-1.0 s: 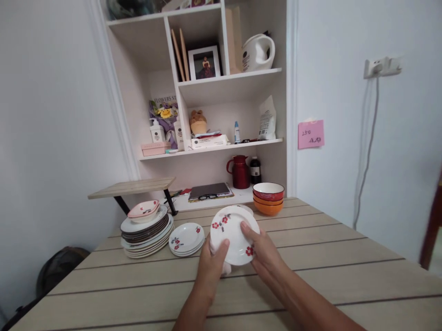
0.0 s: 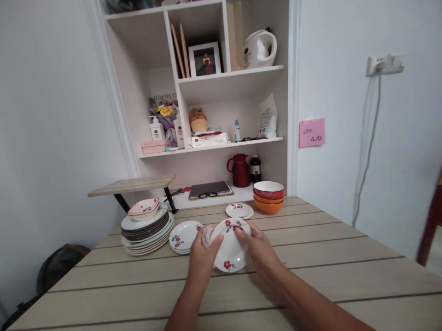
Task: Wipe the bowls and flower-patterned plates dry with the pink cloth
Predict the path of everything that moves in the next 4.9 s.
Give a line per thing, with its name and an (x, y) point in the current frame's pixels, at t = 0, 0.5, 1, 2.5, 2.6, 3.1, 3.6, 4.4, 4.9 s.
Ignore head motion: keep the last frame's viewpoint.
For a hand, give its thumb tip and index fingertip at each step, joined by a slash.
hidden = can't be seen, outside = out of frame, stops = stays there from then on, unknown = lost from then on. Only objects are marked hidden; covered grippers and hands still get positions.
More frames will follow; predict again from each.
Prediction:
small white plate with red flowers: (231, 246) (232, 231) (232, 234) (234, 239) (230, 249) (233, 239) (234, 245) (230, 259) (228, 248)
pink cloth: (207, 238) (232, 269) (224, 271) (187, 237) (194, 235) (219, 239) (225, 246) (230, 240) (237, 243)
left hand: (221, 235)/(216, 231) (236, 242)/(233, 236) (233, 243)/(233, 239) (193, 227)/(189, 226) (196, 227)/(190, 223) (213, 232)/(208, 223) (220, 239)/(225, 239) (225, 249)/(237, 239) (228, 251)/(241, 240)
right hand: (235, 228)/(234, 224) (239, 222)/(236, 216) (238, 229)/(234, 223) (238, 228)/(234, 229) (233, 234)/(229, 235) (237, 226)/(227, 230) (238, 230)/(231, 233) (235, 225)/(222, 234) (239, 221)/(226, 231)

